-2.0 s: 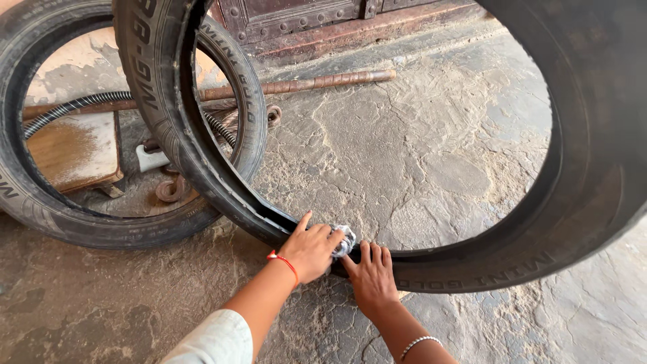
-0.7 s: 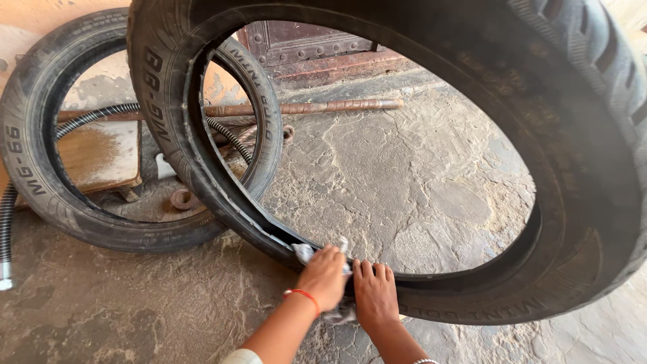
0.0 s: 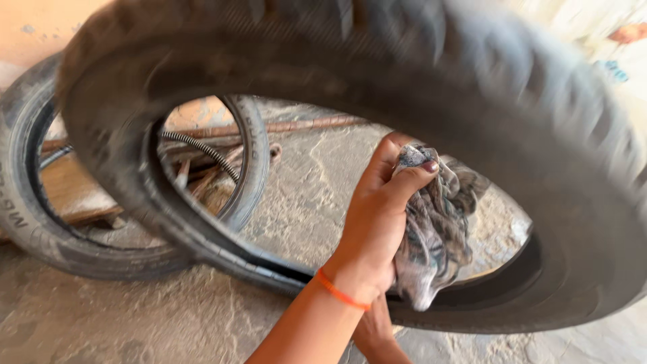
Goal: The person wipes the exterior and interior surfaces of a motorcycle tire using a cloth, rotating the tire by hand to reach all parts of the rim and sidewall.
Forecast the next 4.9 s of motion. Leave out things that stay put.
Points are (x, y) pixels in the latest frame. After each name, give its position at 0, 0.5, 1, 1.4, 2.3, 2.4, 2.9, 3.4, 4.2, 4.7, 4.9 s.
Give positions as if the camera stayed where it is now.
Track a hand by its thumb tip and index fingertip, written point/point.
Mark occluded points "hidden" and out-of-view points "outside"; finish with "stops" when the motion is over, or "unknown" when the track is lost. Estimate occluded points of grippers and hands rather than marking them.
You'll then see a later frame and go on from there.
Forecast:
black MG-88 motorcycle tire: (384, 66) (262, 149) (244, 72) (241, 65) (269, 53) (276, 57) (293, 42) (285, 28) (304, 32) (330, 65) (301, 46)
grey patterned cloth: (435, 222) (389, 240) (345, 129) (330, 135) (316, 107) (298, 110) (224, 122) (331, 90) outside outside outside
left hand: (428, 169)/(434, 141) (365, 131)/(375, 112) (294, 95)/(310, 77) (264, 85)/(289, 47) (257, 57)/(279, 27) (283, 62)/(302, 31) (157, 107)/(166, 75) (268, 72)/(299, 42) outside outside outside
right hand: (343, 302)/(342, 278) (323, 311)/(316, 292) (379, 243)/(389, 200) (302, 56)/outside outside/(366, 18) outside/(367, 17) outside/(387, 9) outside/(387, 20) outside/(401, 7) outside/(377, 22) outside/(373, 13)

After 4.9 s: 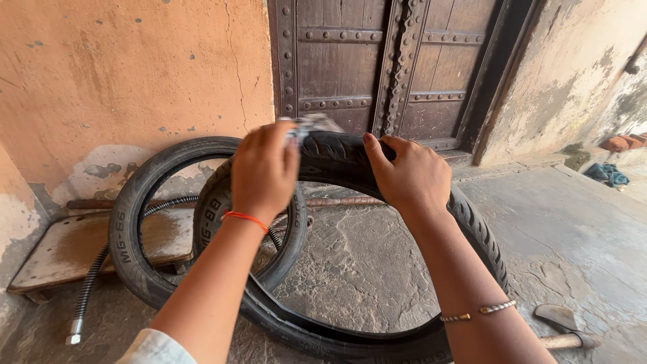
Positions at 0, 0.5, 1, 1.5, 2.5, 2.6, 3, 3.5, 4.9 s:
black MG-88 motorcycle tire: (344, 162) (332, 165) (350, 161) (340, 165) (365, 250) (383, 255) (425, 247) (407, 251) (397, 248)
grey patterned cloth: (306, 128) (242, 170) (302, 142) (308, 145) (348, 158) (355, 155) (366, 165) (342, 148) (342, 166)
left hand: (293, 141)/(294, 130) (255, 132)/(247, 138) (326, 139)/(309, 132) (334, 161)/(320, 130) (348, 129)/(345, 113) (349, 129)/(346, 112) (371, 154)/(350, 138) (337, 130)/(324, 131) (343, 128)/(342, 139)
right hand: (366, 138)/(384, 145) (363, 143)/(378, 143) (387, 132)/(429, 126) (368, 132)/(436, 168) (365, 146)/(373, 165) (365, 139)/(380, 158) (383, 135)/(401, 127) (368, 147)/(394, 138) (375, 156)/(396, 147)

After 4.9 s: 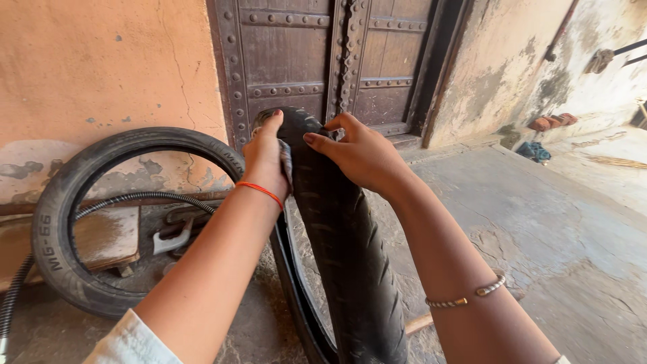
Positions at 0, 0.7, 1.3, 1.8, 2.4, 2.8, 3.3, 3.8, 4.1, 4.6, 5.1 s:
black MG-88 motorcycle tire: (339, 233) (350, 234) (381, 245) (366, 241) (415, 244) (417, 239) (406, 221) (349, 236) (341, 237) (317, 235) (335, 233)
grey patterned cloth: (282, 154) (282, 106) (345, 121) (315, 135) (398, 160) (364, 143) (368, 220) (290, 174) (270, 151) (259, 106) (330, 131)
left hand: (280, 115)/(282, 127) (315, 110)/(321, 114) (378, 140)/(382, 132) (327, 122)/(320, 108) (409, 204)/(417, 181) (372, 172)/(363, 143) (431, 245)/(369, 200) (327, 175)/(299, 171) (302, 141)/(275, 148) (281, 125)/(263, 113) (324, 153)/(324, 148)
right hand: (308, 141)/(333, 132) (329, 135)/(311, 155) (349, 141)/(342, 159) (343, 139)/(325, 159) (403, 139)/(387, 147) (393, 144)/(402, 147) (378, 140)/(390, 155) (346, 178)/(334, 196) (328, 154)/(313, 173) (307, 136)/(296, 138) (340, 134)/(319, 144)

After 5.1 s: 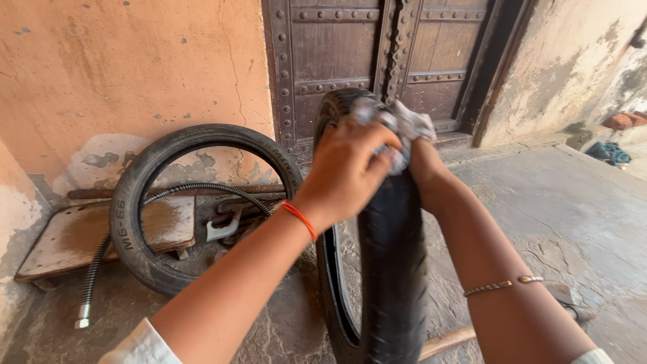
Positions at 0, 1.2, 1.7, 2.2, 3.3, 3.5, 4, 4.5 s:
black MG-88 motorcycle tire: (389, 233) (401, 245) (393, 260) (389, 233) (369, 239) (369, 238) (372, 209) (370, 230)
grey patterned cloth: (396, 128) (408, 143) (419, 186) (356, 159) (332, 147) (340, 122) (425, 261) (382, 134)
left hand: (389, 151)/(389, 146) (412, 192)/(415, 172) (410, 230)/(418, 216) (390, 169)/(352, 158) (358, 127)/(330, 150) (367, 135)/(342, 125) (409, 311)/(419, 286) (388, 168)/(371, 138)
right hand: (397, 131)/(374, 140) (426, 147)/(392, 159) (418, 162)/(400, 180) (409, 159)/(382, 168) (394, 144)/(381, 142) (391, 138)/(379, 131) (400, 122)/(372, 141) (407, 151)/(377, 168)

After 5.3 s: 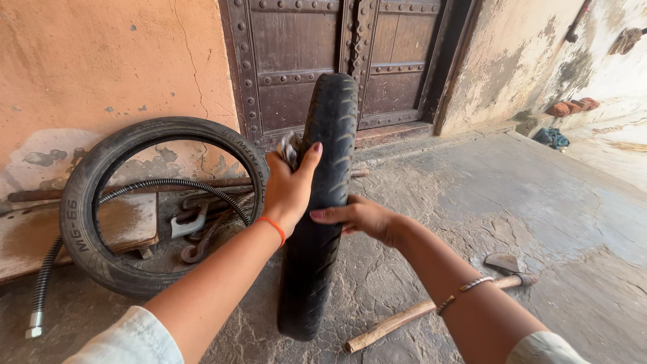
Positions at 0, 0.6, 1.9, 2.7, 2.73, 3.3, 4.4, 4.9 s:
black MG-88 motorcycle tire: (321, 197) (323, 215) (313, 200) (311, 246) (310, 250) (322, 237) (343, 187) (334, 165)
grey patterned cloth: (289, 150) (296, 105) (267, 134) (307, 120) (309, 124) (314, 144) (283, 173) (357, 208)
left hand: (318, 146)/(295, 156) (322, 142)/(302, 134) (302, 129)/(279, 134) (332, 176)/(324, 135) (333, 183)/(324, 139) (329, 195)/(328, 157) (341, 204)/(298, 191) (353, 262)/(354, 225)
right hand: (317, 217)/(322, 205) (341, 151)/(329, 162) (318, 151)/(308, 168) (333, 131)/(310, 137) (332, 129)/(310, 137) (335, 124)/(307, 140) (355, 119)/(332, 142) (352, 119)/(332, 146)

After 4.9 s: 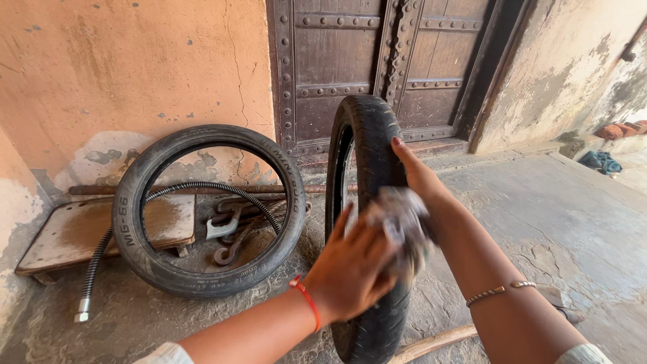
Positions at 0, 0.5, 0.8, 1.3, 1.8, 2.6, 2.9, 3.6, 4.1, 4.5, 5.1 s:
black MG-88 motorcycle tire: (376, 182) (388, 219) (387, 214) (350, 207) (353, 213) (366, 233) (375, 236) (363, 231) (384, 234) (380, 222) (376, 215)
grey patterned cloth: (402, 227) (358, 235) (357, 230) (320, 178) (320, 169) (331, 119) (375, 122) (354, 125) (391, 144) (354, 183) (342, 185)
left hand: (395, 281)/(399, 244) (391, 237)/(368, 227) (390, 233)/(373, 230) (339, 169)/(327, 179) (341, 154)/(326, 169) (358, 135)/(343, 126) (385, 157)/(387, 141) (371, 147)/(362, 127) (397, 190)/(406, 156) (385, 189)/(361, 171) (370, 185)/(356, 183)
right hand: (398, 138)/(375, 163) (407, 141)/(384, 162) (408, 154)/(387, 174) (352, 229)/(358, 209) (356, 195)/(361, 199) (380, 144)/(366, 168) (400, 152)/(378, 163) (393, 143)/(388, 173) (415, 157)/(400, 167) (415, 147)/(400, 175) (389, 176)/(385, 193)

